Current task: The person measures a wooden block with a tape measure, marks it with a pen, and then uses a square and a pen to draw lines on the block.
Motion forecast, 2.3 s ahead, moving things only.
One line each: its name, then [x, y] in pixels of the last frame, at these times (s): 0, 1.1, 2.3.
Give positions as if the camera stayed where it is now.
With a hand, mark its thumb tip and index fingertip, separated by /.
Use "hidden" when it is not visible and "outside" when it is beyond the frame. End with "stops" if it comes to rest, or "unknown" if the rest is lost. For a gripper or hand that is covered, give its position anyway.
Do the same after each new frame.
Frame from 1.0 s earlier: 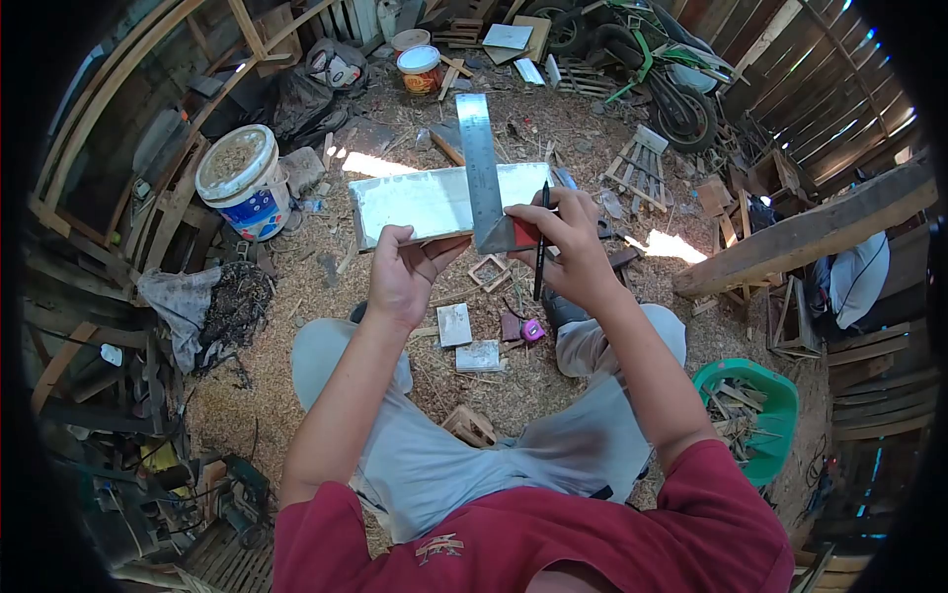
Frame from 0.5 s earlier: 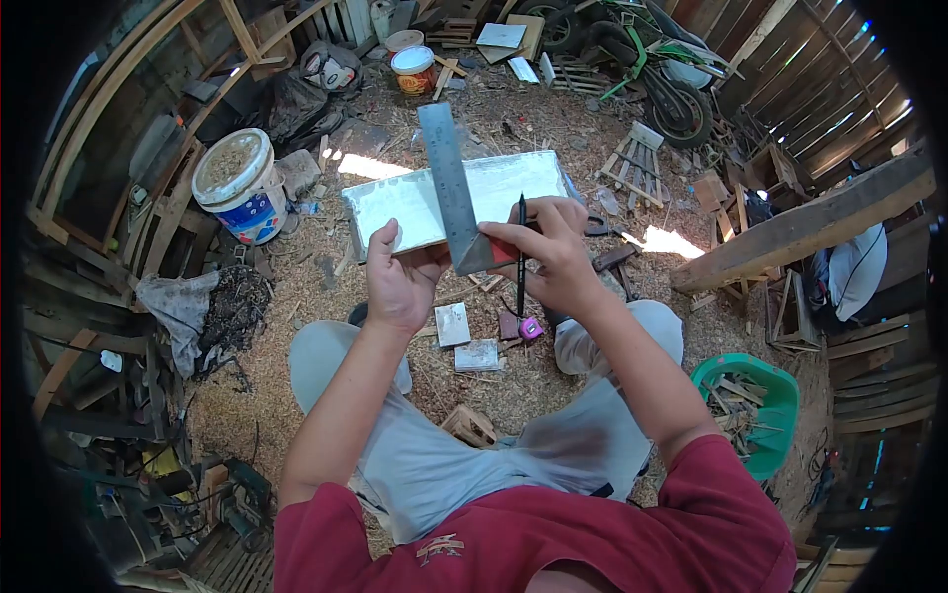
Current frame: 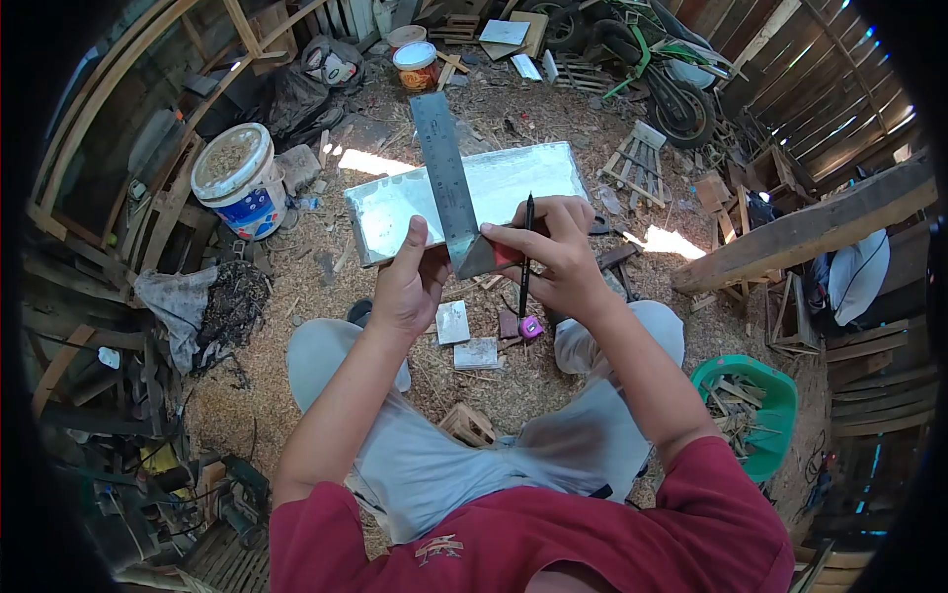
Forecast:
white painted wooden block: [465, 202] [462, 212] [447, 217]
steel try square with red handle: [453, 200] [449, 216] [439, 219]
left hand: [417, 218]/[446, 211] [437, 228]/[451, 213] [433, 246]/[443, 218]
right hand: [504, 273]/[487, 232] [511, 284]/[514, 232] [510, 285]/[516, 238]

